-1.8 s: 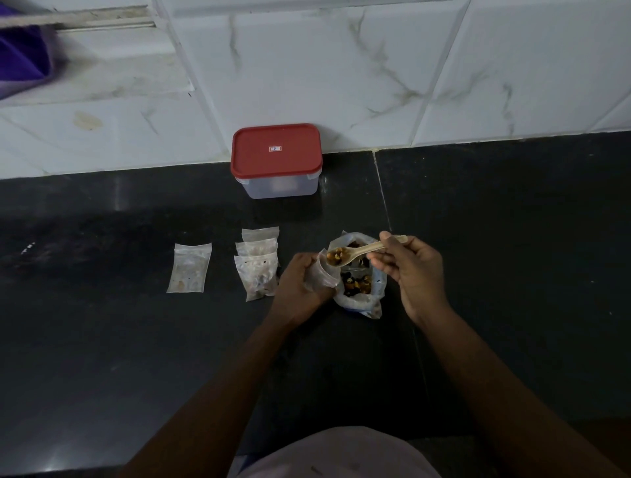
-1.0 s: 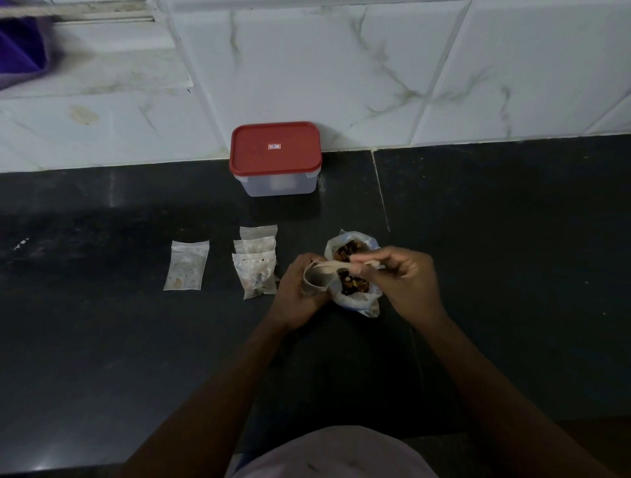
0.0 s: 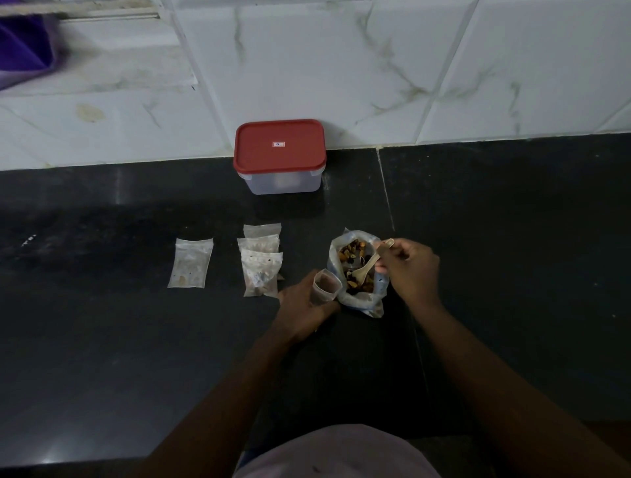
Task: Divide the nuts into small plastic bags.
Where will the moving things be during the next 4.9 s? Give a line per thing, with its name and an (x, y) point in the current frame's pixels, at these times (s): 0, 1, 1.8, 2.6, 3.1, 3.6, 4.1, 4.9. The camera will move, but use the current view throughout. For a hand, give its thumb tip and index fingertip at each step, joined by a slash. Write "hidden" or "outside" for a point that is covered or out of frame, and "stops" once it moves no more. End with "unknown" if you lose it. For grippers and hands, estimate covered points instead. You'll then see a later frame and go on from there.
small wooden spoon: (372, 262) (387, 250) (355, 256) (382, 250) (374, 258) (377, 267) (380, 265) (356, 257)
small clear zip bag: (325, 288) (324, 280) (331, 275) (324, 279) (324, 285) (326, 285) (324, 285) (321, 283)
left hand: (342, 306)/(338, 281) (338, 294)/(332, 267) (344, 288)/(340, 268) (337, 295)/(333, 273) (335, 300)/(332, 277) (337, 300)/(335, 277) (335, 301)/(334, 279) (337, 294)/(334, 272)
right hand: (379, 243)/(378, 249) (408, 233)/(402, 237) (362, 242)/(360, 242) (396, 237)/(393, 236) (375, 247)/(373, 245) (388, 245)/(385, 249) (397, 247)/(393, 249) (376, 238)/(370, 237)

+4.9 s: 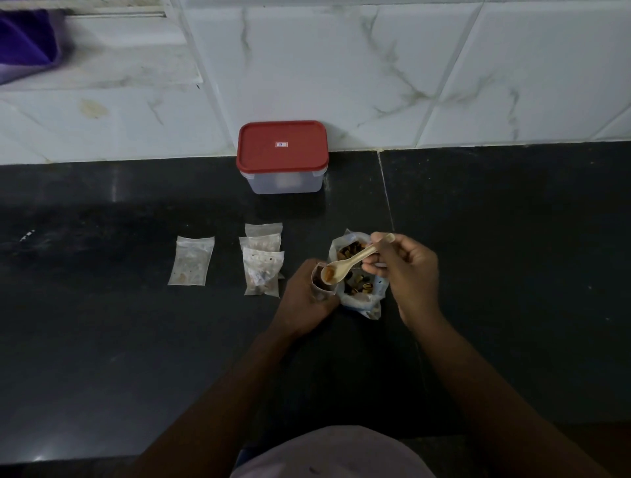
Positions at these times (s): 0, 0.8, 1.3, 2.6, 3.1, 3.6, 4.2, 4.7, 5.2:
small wooden spoon: (358, 257) (389, 249) (371, 269) (395, 263) stops
small clear zip bag: (322, 282) (319, 279) (308, 282) (244, 308) (242, 310) (249, 293) (253, 288) stops
left hand: (338, 294)/(335, 272) (335, 294)/(330, 271) (344, 303)/(313, 276) (244, 285)/(256, 290) (230, 291)/(247, 298) (245, 274)/(251, 277) (256, 274)/(259, 275) (249, 271)/(252, 269) (234, 263)/(234, 255)
right hand: (378, 239)/(372, 238) (408, 244)/(406, 238) (359, 268)/(359, 257) (269, 290)/(267, 286) (277, 290)/(271, 287) (279, 273)/(278, 271) (277, 270)/(274, 270) (276, 268)/(278, 265) (273, 261)/(276, 249)

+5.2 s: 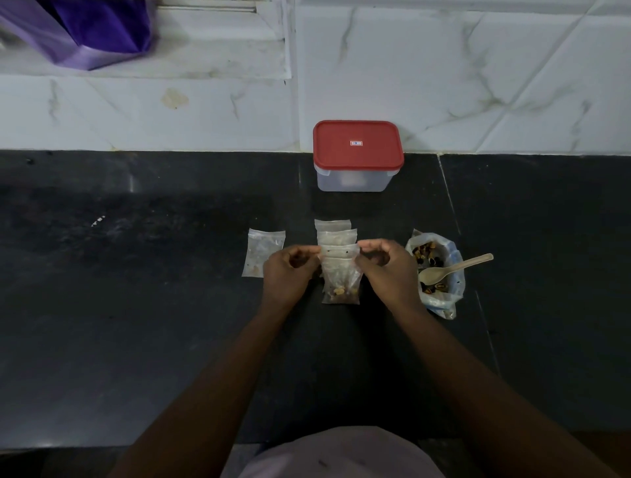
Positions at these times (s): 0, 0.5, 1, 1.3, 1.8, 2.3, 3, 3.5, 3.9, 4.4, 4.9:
small wooden spoon: (456, 267) (456, 267) (456, 267) (456, 267) (456, 267) (456, 267) (456, 267) (456, 267) (439, 264) (429, 269) (432, 263)
small clear zip bag: (262, 252) (266, 253) (266, 257) (274, 244) (334, 248) (380, 265) (409, 274) (416, 275) (414, 273) (408, 274) (404, 277)
left hand: (316, 257)/(317, 249) (261, 253)/(245, 236) (252, 254)/(257, 247) (273, 254)/(259, 228) (346, 271)/(331, 225) (402, 290)/(389, 243) (428, 296)/(416, 257) (436, 284)/(423, 262) (440, 285)/(427, 259) (436, 286)/(415, 263) (433, 288)/(402, 256)
right hand: (357, 257)/(360, 245) (284, 256)/(282, 241) (270, 252)/(269, 247) (285, 235)/(283, 237) (353, 237)/(348, 255) (387, 263)/(385, 257) (422, 278)/(418, 273) (434, 275)/(429, 262) (453, 260)/(449, 250) (467, 258)/(462, 252) (461, 267)/(455, 253)

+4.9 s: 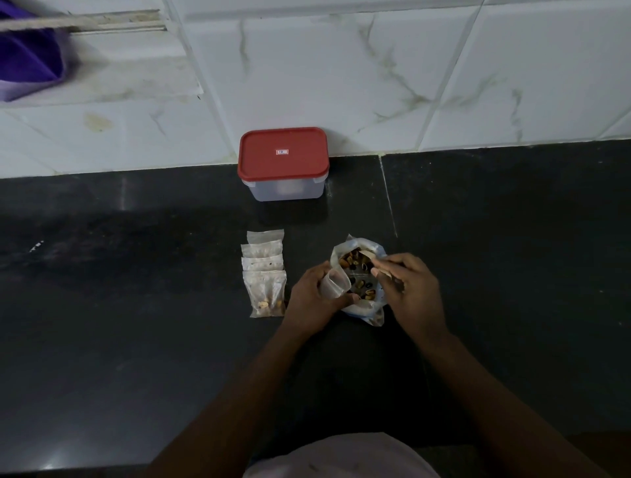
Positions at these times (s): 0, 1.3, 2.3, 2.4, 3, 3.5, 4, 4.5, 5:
small wooden spoon: (381, 266) (372, 267) (384, 280) (384, 280) (392, 273) (385, 262) (358, 276) (353, 285) (354, 280)
left hand: (354, 296)/(330, 264) (357, 292)/(346, 272) (353, 301)/(346, 275) (352, 302)/(347, 275) (356, 301)/(331, 259) (357, 299)/(338, 261) (353, 296)/(339, 269) (347, 292)/(339, 280) (348, 297)/(330, 279)
right hand: (379, 273)/(376, 259) (370, 272)/(366, 257) (392, 278)/(391, 273) (394, 276)/(391, 274) (401, 271)/(398, 269) (403, 256)/(392, 253) (363, 271)/(360, 266) (345, 285)/(341, 275) (360, 278)/(358, 268)

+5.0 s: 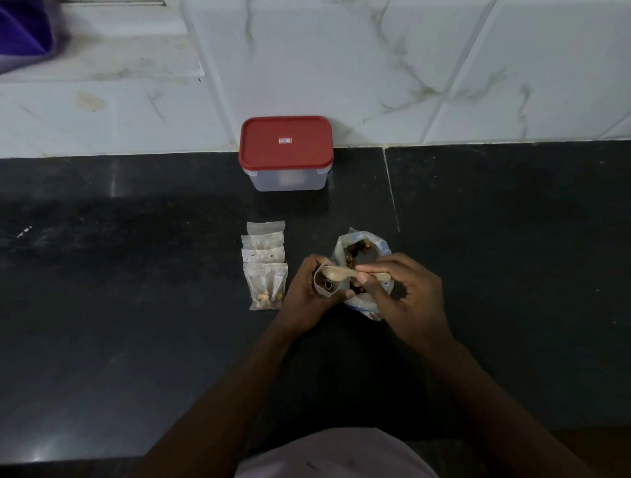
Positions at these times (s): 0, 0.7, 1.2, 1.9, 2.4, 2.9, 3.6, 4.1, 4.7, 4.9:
small wooden spoon: (355, 274) (379, 261) (380, 267) (380, 263) (359, 261) (338, 282) (393, 255) (377, 266) (386, 262) (387, 252)
left hand: (351, 291)/(332, 273) (350, 297)/(329, 271) (349, 300)/(330, 276) (348, 300)/(331, 280) (347, 294)/(334, 273) (339, 287)/(334, 282) (348, 297)/(333, 277) (347, 304)/(331, 277) stops
right hand: (366, 273)/(363, 263) (382, 246)/(384, 257) (386, 251)/(383, 261) (395, 254)/(385, 262) (375, 247)/(368, 250) (335, 284)/(330, 275) (402, 242)/(397, 247) (376, 245)/(374, 258) (399, 244)/(390, 255) (404, 233)/(393, 242)

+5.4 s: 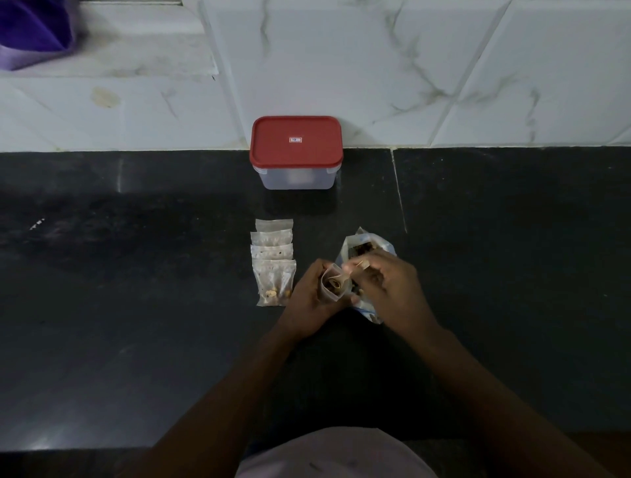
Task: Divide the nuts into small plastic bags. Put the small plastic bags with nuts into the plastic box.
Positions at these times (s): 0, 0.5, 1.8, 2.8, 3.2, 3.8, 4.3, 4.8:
small wooden spoon: (349, 275) (396, 254) (389, 270) stops
small clear zip bag: (334, 284) (331, 284) (314, 297) (285, 301) (271, 302) (265, 305) (271, 300) (276, 302)
left hand: (357, 295)/(343, 276) (351, 292)/(339, 280) (312, 279)/(318, 283) (274, 285)/(288, 289) (255, 282)/(265, 293) (252, 286)/(260, 291) (252, 285)/(256, 282) (270, 277)/(270, 273)
right hand: (350, 268)/(344, 266) (412, 251)/(406, 244) (334, 279)/(334, 261) (296, 285)/(295, 285) (293, 289)/(290, 286) (289, 290)/(288, 287) (293, 281)/(292, 277) (321, 272)/(318, 266)

